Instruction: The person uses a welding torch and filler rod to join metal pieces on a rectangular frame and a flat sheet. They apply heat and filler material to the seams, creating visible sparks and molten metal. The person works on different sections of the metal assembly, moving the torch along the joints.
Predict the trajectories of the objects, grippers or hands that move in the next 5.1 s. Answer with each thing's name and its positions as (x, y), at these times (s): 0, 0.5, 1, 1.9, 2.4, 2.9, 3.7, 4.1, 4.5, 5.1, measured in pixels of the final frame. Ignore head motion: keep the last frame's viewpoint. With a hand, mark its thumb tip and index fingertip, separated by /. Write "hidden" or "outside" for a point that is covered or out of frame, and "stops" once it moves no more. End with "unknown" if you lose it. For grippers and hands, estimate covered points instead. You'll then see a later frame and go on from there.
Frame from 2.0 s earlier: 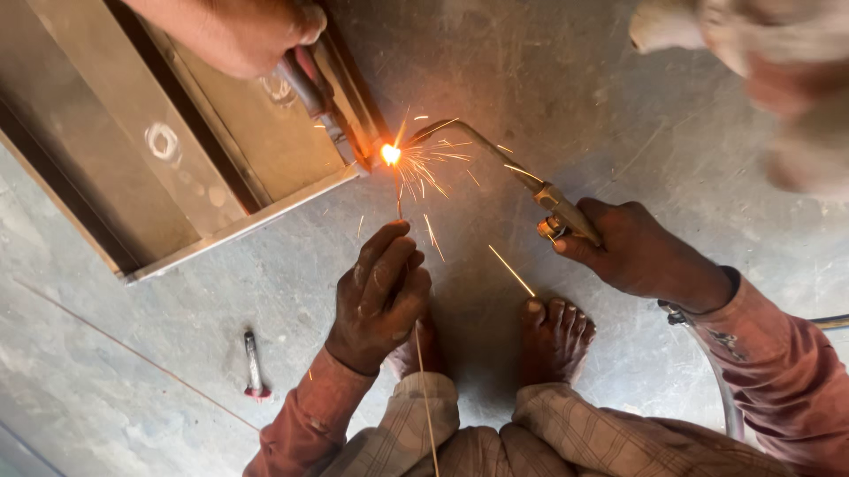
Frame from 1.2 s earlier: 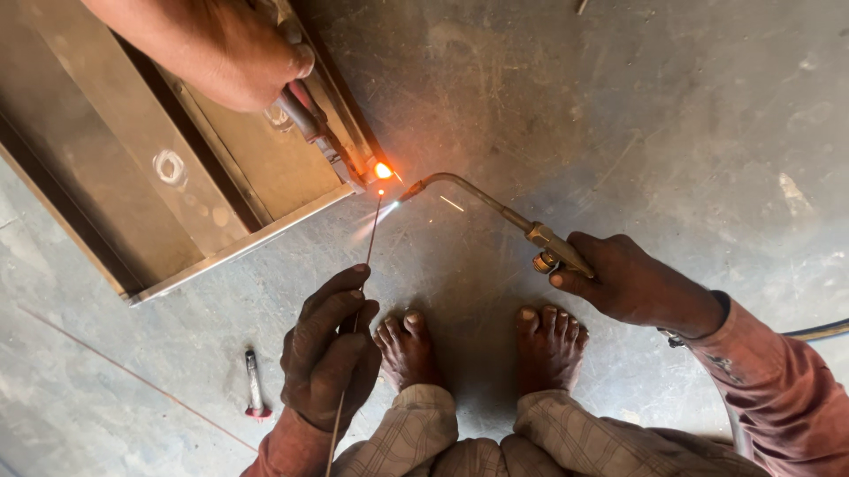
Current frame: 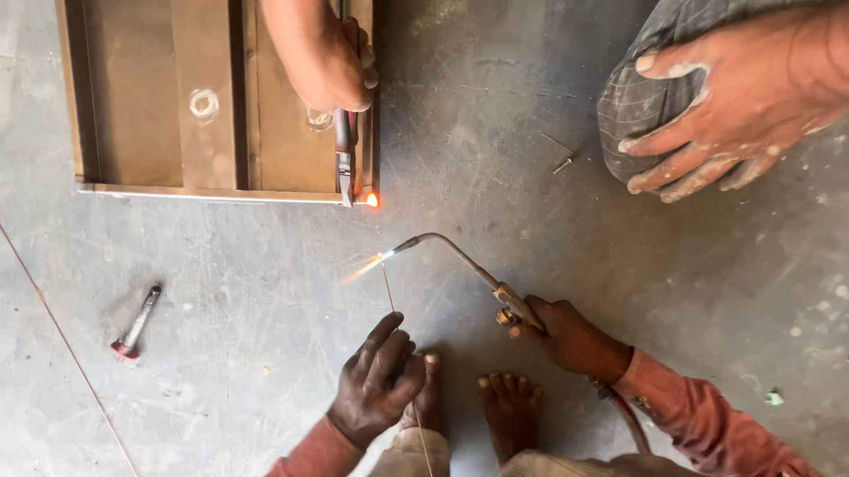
gas welding torch: (504, 293) (497, 266) (491, 251) (486, 251) (486, 249) (485, 251) (484, 252) (484, 252) (483, 253) (486, 267)
thin copper-colored filler rod: (407, 374) (393, 363) (393, 339) (394, 339) (395, 338) (394, 337) (394, 335) (393, 335) (391, 334) (372, 332)
left hand: (414, 349)/(411, 355) (390, 312)/(392, 322) (399, 302)/(396, 315) (398, 298)/(399, 309) (400, 294)/(399, 307) (397, 290)/(399, 302) (396, 289)/(397, 296) (397, 287)/(396, 294) (395, 286)/(396, 292) (384, 290)/(382, 298)
right hand: (509, 324)/(516, 310) (502, 306)/(503, 295) (494, 288)/(496, 285) (487, 287)/(498, 288) (489, 287)/(493, 287) (489, 289)/(502, 291) (486, 288)/(506, 292) (487, 288)/(506, 293) (485, 288)/(500, 292) (495, 304)/(510, 305)

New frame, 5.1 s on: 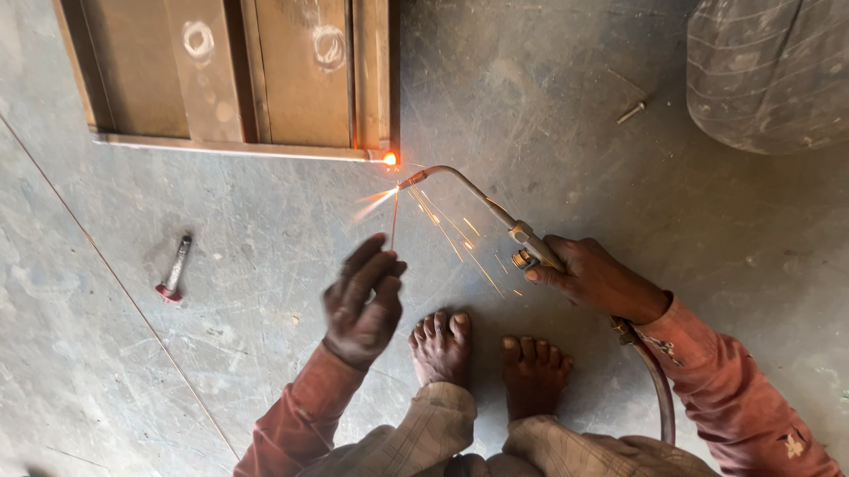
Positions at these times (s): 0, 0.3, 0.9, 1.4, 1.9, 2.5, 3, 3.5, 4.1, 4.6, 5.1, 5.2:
thin copper-colored filler rod: (386, 311) (352, 342) (379, 339) (374, 332) (373, 341) (373, 332) (376, 339) (376, 339) (381, 335) stops
left hand: (401, 265)/(397, 275) (375, 274)/(371, 283) (393, 268)/(388, 281) (391, 266)/(382, 281) (390, 264)/(382, 280) (388, 264)/(381, 281) (393, 266)/(384, 279) (390, 266)/(384, 280) (397, 266)/(389, 279) (396, 264)/(388, 277) stops
right hand: (528, 277)/(546, 277) (532, 288)/(542, 280) (531, 281)/(550, 269) (528, 277)/(549, 266) stops

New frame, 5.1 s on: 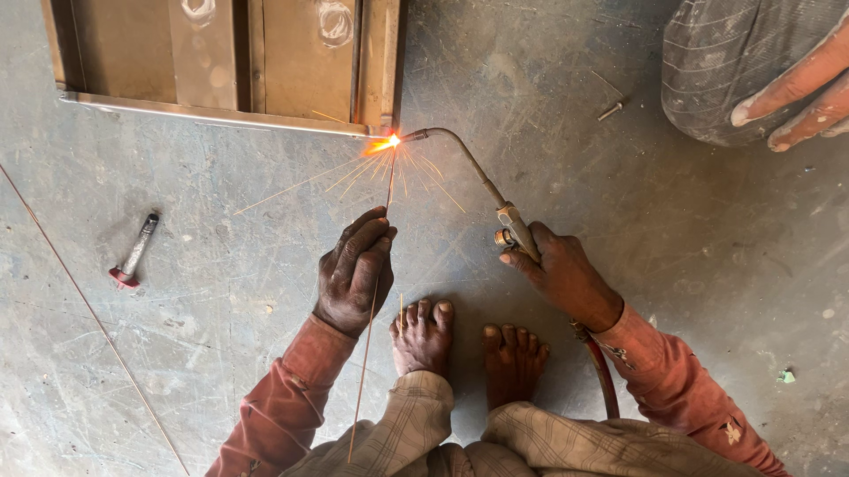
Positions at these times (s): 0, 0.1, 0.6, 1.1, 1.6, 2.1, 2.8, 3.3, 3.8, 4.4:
gas welding torch: (508, 215) (508, 215) (507, 214) (508, 215) (508, 215) (509, 215) (509, 215) (522, 225) (524, 198) (520, 199)
thin copper-colored filler rod: (373, 302) (374, 302) (376, 299) (377, 296) (377, 294) (378, 293) (379, 289) (306, 198) (257, 79) (262, 74)
left hand: (393, 233)/(387, 240) (393, 233)/(387, 240) (394, 229)/(389, 235) (394, 228)/(390, 232) (394, 227)/(391, 230) (394, 225)/(392, 228) (390, 226)/(390, 229) (313, 192)/(292, 193) (313, 93)/(280, 78) (313, 90)/(288, 80)
right hand: (505, 256)/(525, 247) (505, 257)/(526, 248) (505, 256)/(524, 248) (505, 256)/(525, 246) (507, 257)/(525, 246) (506, 257)/(526, 248) (505, 257)/(526, 251) (522, 265)/(541, 254) (519, 244)/(544, 236) (515, 244)/(542, 236)

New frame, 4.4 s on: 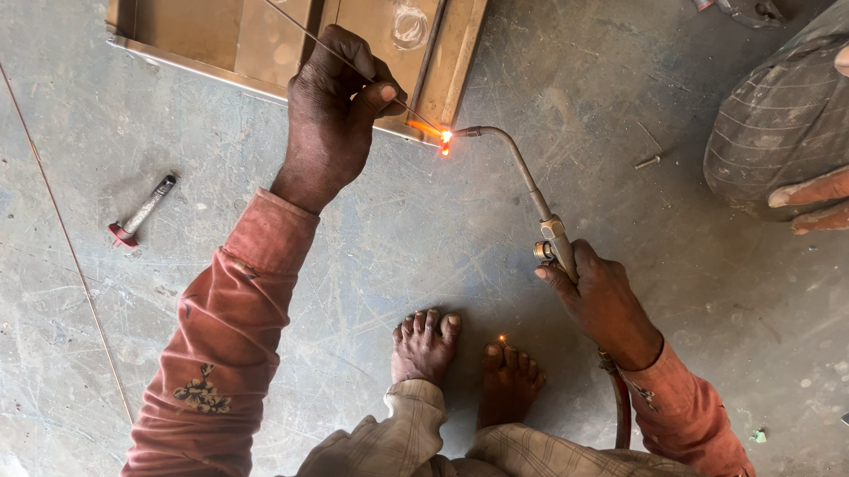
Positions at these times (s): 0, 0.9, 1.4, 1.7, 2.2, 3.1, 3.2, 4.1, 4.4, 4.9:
gas welding torch: (552, 228) (549, 230) (551, 228) (550, 228) (549, 226) (546, 226) (547, 226) (505, 247) (493, 238) (380, 224)
thin copper-colored filler rod: (348, 62) (350, 66) (353, 66) (351, 65) (349, 66) (348, 66) (345, 68) outside outside outside
left hand: (390, 87)/(373, 73) (392, 89)/(374, 74) (391, 86)/(372, 73) (388, 85)/(372, 73) (390, 90)/(370, 75) (387, 89)/(371, 76) (388, 86)/(367, 69) outside outside outside
right hand: (541, 270)/(567, 267) (540, 271)/(566, 271) (540, 273)/(563, 270) (539, 271)/(564, 269) (537, 269)/(562, 268) (534, 270)/(558, 267) (537, 269)/(559, 266) (494, 289)/(492, 284) (473, 280)/(486, 273) (356, 260)/(379, 258)

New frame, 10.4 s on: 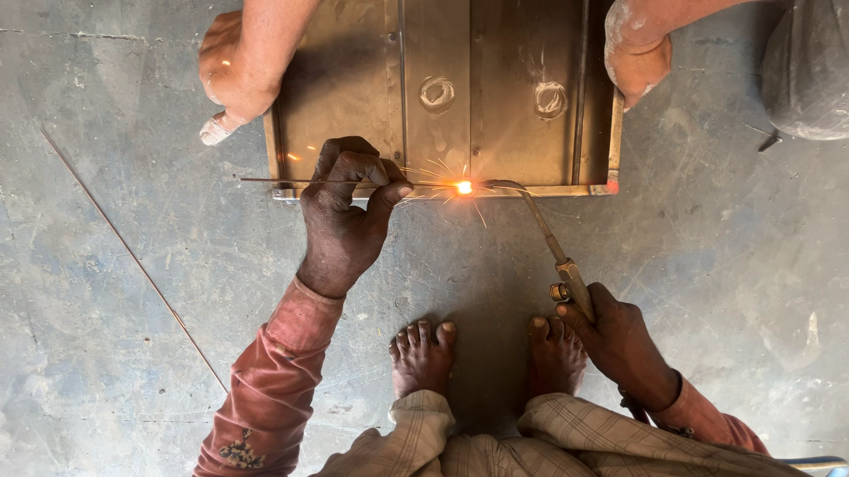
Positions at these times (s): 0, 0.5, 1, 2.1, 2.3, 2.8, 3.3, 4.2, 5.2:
gas welding torch: (566, 270) (565, 270) (549, 257) (538, 255) stops
thin copper-colored filler rod: (350, 183) (351, 182) (281, 190) (286, 189) (289, 187) stops
left hand: (411, 182)/(385, 179) (411, 183)/(385, 180) (348, 182)/(319, 184) stops
right hand: (563, 310)/(582, 313) (562, 309)/(582, 311) (548, 297)/(571, 292) (535, 296)/(559, 293) stops

